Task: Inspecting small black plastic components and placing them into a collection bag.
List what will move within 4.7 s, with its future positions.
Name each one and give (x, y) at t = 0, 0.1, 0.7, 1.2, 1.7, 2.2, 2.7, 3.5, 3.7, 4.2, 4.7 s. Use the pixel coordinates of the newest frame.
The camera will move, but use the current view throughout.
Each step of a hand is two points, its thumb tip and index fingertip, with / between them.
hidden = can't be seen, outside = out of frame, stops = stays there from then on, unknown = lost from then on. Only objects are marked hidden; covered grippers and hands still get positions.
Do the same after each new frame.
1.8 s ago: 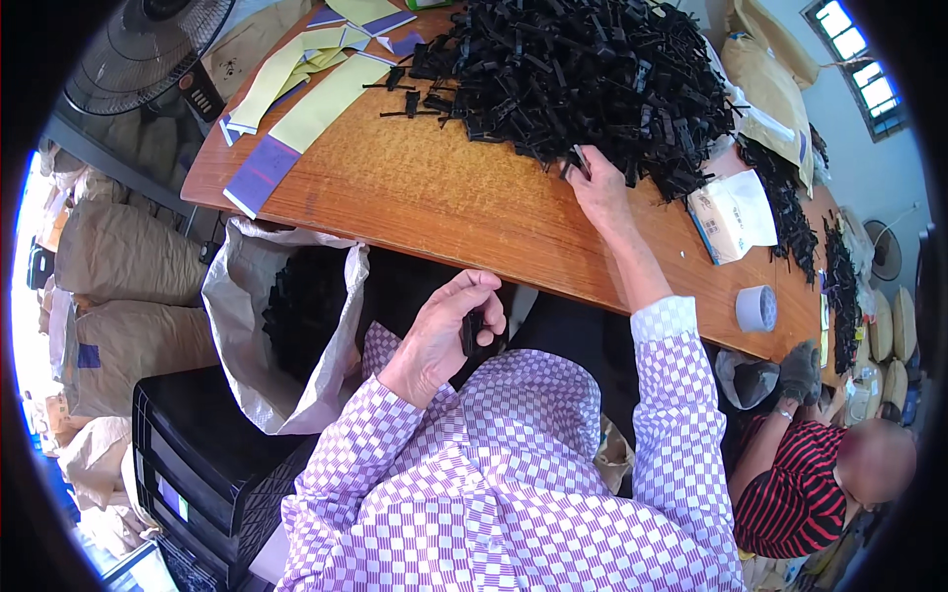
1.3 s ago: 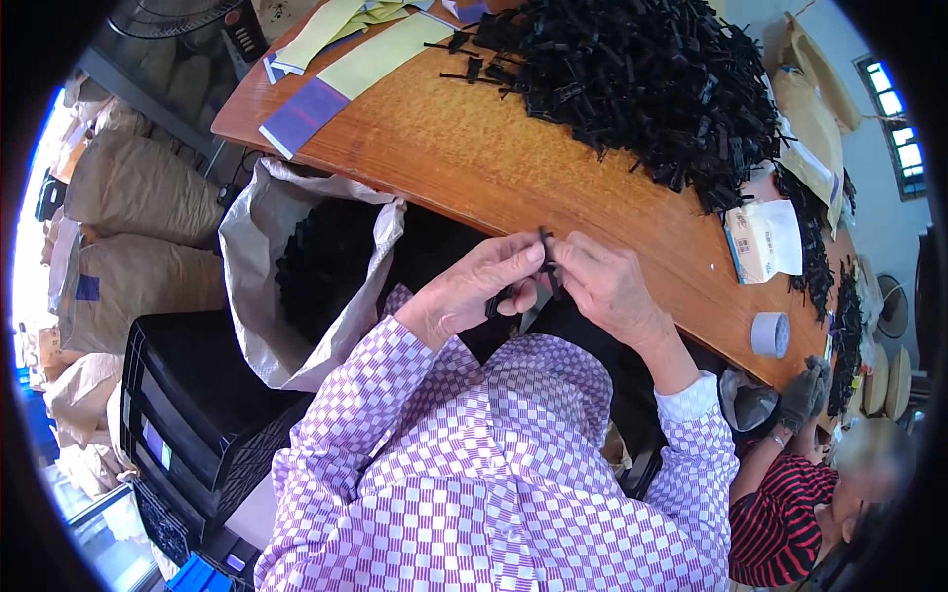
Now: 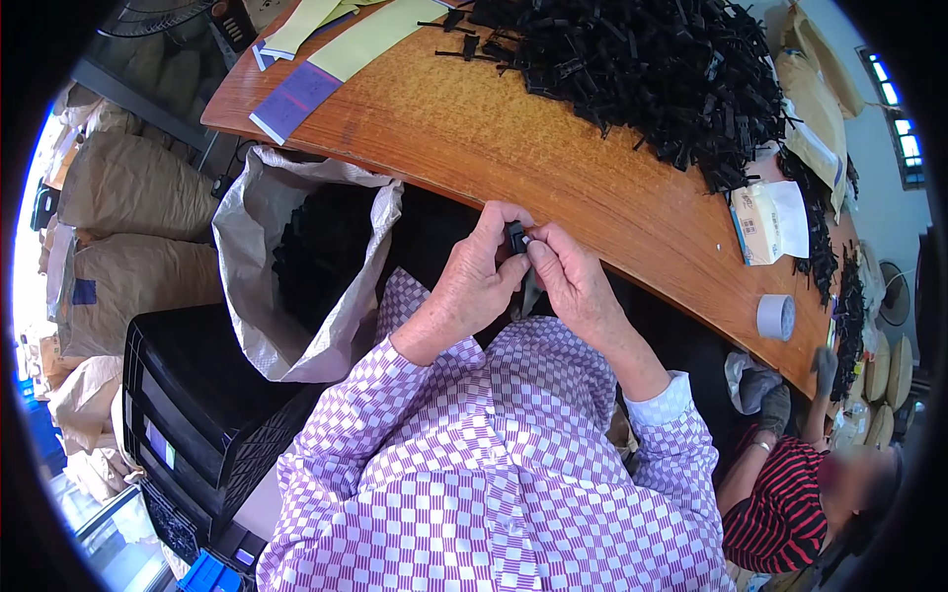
small metal blade: (526, 240) (525, 238) (556, 219) (579, 225) (544, 229) (500, 215) (521, 209) (550, 202) (532, 200) (493, 192) (508, 191)
black plastic component: (515, 237) (515, 237) (505, 204) (546, 253) (525, 225) (498, 209) (331, 184) hidden hidden hidden hidden
black plastic component: hidden hidden hidden hidden hidden hidden hidden (520, 175) (496, 182) (483, 191) (498, 192)
left hand: (526, 261)/(523, 223) (525, 260)/(523, 224) (519, 219)/(523, 193) (548, 244)/(569, 218) (520, 243)/(536, 207) (490, 224)/(497, 192) (337, 196)/(337, 170) (503, 165)/(518, 151) (497, 178)/(495, 159) (493, 206)/(483, 175) (503, 205)/(497, 175)
right hand: (534, 247)/(526, 247) (531, 246)/(525, 248) (547, 231)/(538, 225) (567, 236)/(551, 227) (555, 226)/(528, 225) (505, 217)/(486, 199) (559, 140)/(579, 129) (537, 206)/(535, 207) (525, 212)/(524, 207) (500, 196)/(497, 203) (511, 201)/(507, 200)

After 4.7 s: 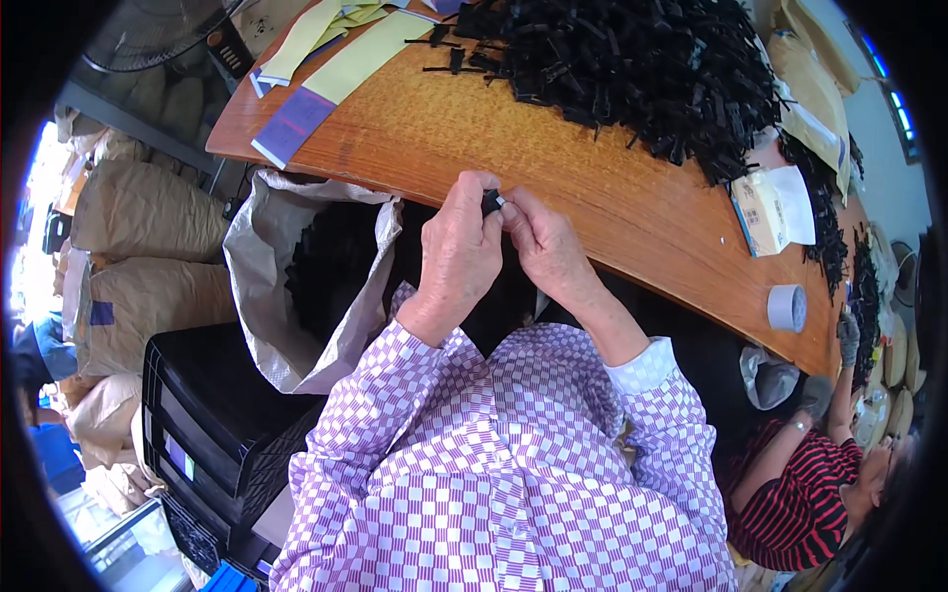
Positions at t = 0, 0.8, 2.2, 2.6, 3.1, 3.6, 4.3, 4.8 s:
small metal blade: (501, 201) (574, 212) hidden (610, 110) (588, 163) (554, 242) (495, 232) (504, 224)
black plastic component: (490, 203) (542, 237) (477, 215) (509, 257) (506, 275) (500, 297) hidden hidden
black plastic component: hidden hidden hidden hidden (549, 244) (533, 246) (485, 232) (495, 223)
left hand: (496, 215)/(487, 186) (535, 228)/(554, 203) (481, 230)/(484, 196) (500, 229)/(512, 230) (526, 212)/(558, 226) (539, 255)/(543, 228) (495, 243)/(487, 217) (500, 236)/(494, 208)
right hand: (503, 210)/(500, 210) (562, 219)/(547, 209) (526, 174)/(542, 159) (598, 119)/(620, 116) (576, 245)/(566, 216) (554, 255)/(548, 223) (501, 238)/(496, 237) (507, 232)/(503, 229)

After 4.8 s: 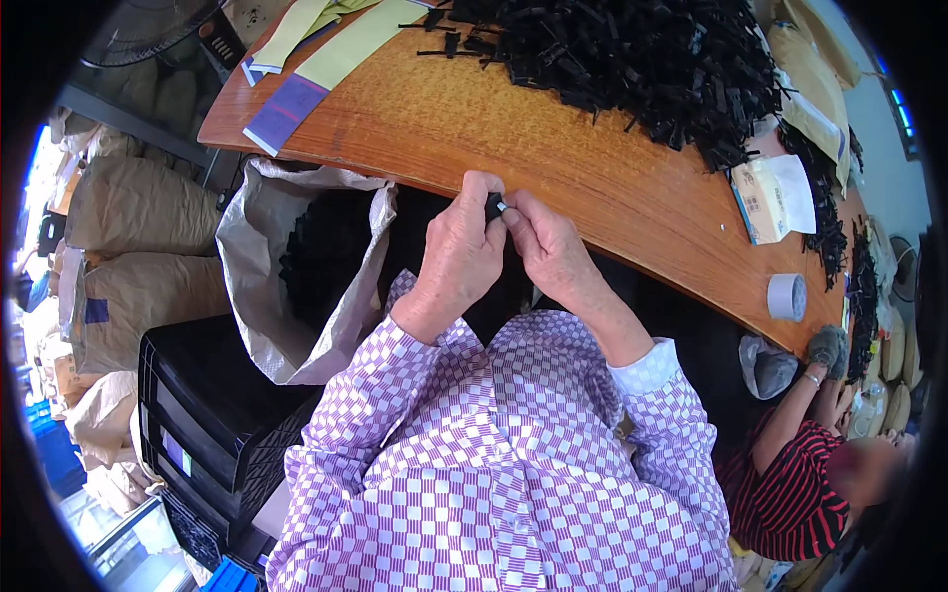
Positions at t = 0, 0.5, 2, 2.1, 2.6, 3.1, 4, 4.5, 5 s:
small metal blade: (502, 207) (543, 204) (475, 199) (467, 196) (548, 166) (617, 146) (592, 149) (576, 151) (548, 155)
black plastic component: (493, 206) (505, 190) (473, 197) (464, 192) (318, 180) hidden hidden hidden hidden
black plastic component: hidden hidden hidden hidden hidden hidden (559, 143) (540, 153) (522, 153)
left hand: (498, 219)/(492, 190) (519, 204)/(511, 179) (470, 215)/(473, 181) (462, 210)/(468, 175) (327, 189)/(322, 161) (495, 187)/(493, 147) (521, 190)/(516, 150) (548, 176)/(547, 124) (531, 174)/(529, 138)
right hand: (506, 215)/(501, 212) (542, 210)/(530, 208) (481, 197)/(468, 179) (474, 194)/(460, 177) (577, 138)/(582, 109) (602, 142)/(593, 135) (566, 176)/(560, 164) (554, 163)/(553, 166) (553, 156)/(546, 166)

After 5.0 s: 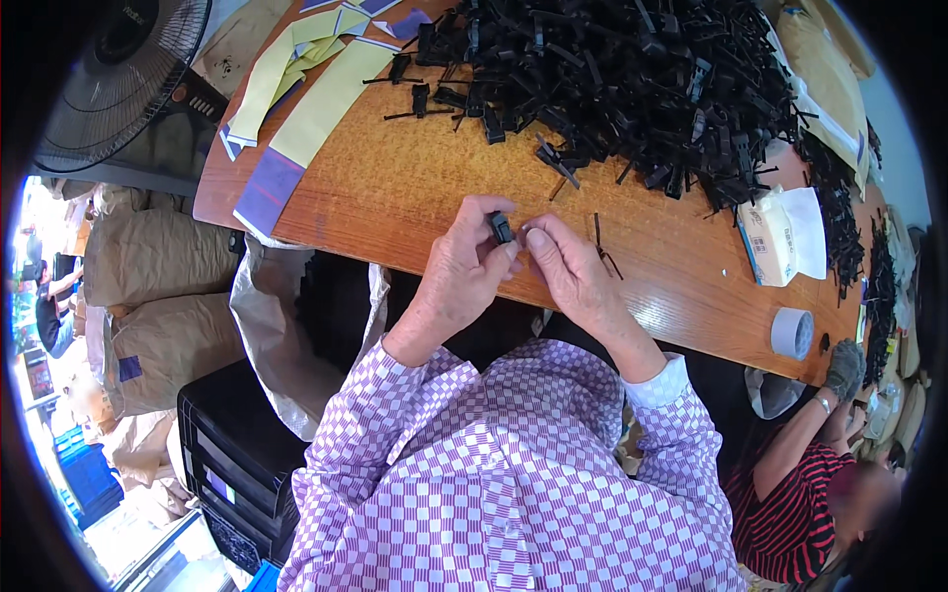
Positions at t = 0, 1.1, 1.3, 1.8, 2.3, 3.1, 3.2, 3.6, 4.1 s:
small metal blade: (526, 232) (569, 226) (555, 222) (553, 225) (534, 235) (571, 237) (575, 237) (593, 239) (575, 249)
black plastic component: (501, 226) (495, 222) (498, 243) (515, 250) (528, 232) hidden hidden hidden hidden
black plastic component: (598, 253) (598, 253) (598, 253) (598, 253) (598, 253) (580, 272) (577, 264) (568, 263) (556, 261)
left hand: (512, 248)/(508, 210) (493, 216)/(501, 184) (491, 234)/(508, 198) (524, 269)/(540, 224) (523, 244)/(536, 209) (321, 281)/(315, 245) (363, 271)/(353, 226) (563, 303)/(570, 227) (554, 283)/(559, 240)
right hand: (530, 236)/(526, 240) (539, 237)/(527, 227) (530, 242)/(519, 228) (524, 243)/(519, 231) (544, 239)/(520, 220) (585, 286)/(577, 248) (587, 277)/(579, 244) (572, 254)/(567, 252) (581, 255)/(563, 256)

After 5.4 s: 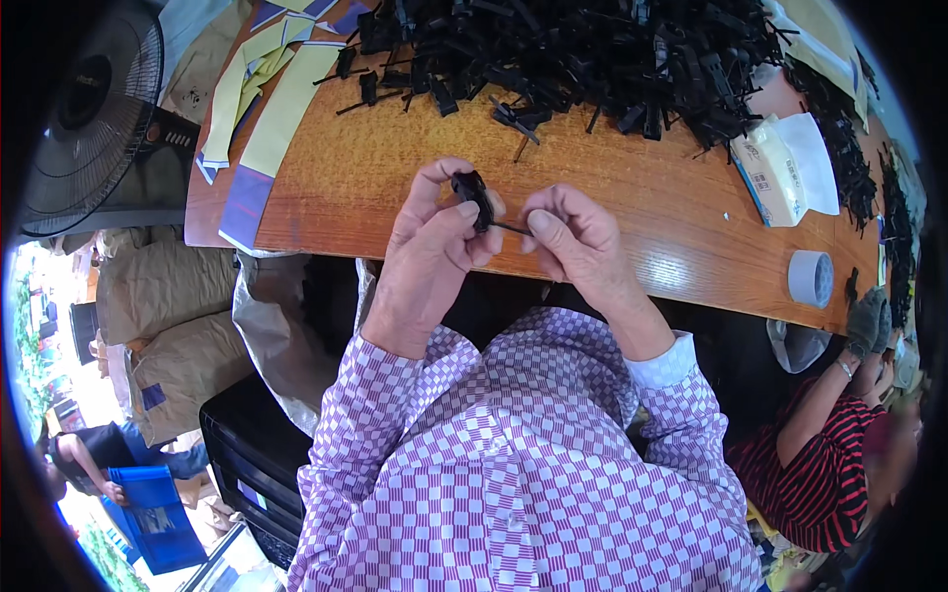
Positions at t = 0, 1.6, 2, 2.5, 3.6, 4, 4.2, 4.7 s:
small metal blade: hidden (459, 222) (524, 132) (556, 182) (465, 218) (473, 207) (488, 195) (533, 189)
black plastic component: (472, 200) (448, 223) hidden hidden hidden hidden hidden hidden
black plastic component: (512, 120) (512, 120) (512, 120) (500, 158) (464, 213) (466, 213) (457, 194) (497, 226)
left hand: (466, 204)/(467, 170) (457, 233)/(455, 195) (320, 259)/(311, 231) (466, 181)/(488, 163) (462, 234)/(459, 194) (467, 222)/(468, 190) (460, 209)/(445, 170) (486, 225)/(493, 184)
right hand: (536, 216)/(521, 212) (463, 222)/(450, 209) (507, 161)/(523, 136) (537, 190)/(537, 186) (467, 224)/(455, 207) (478, 210)/(466, 197) (489, 205)/(480, 188) (516, 209)/(509, 208)

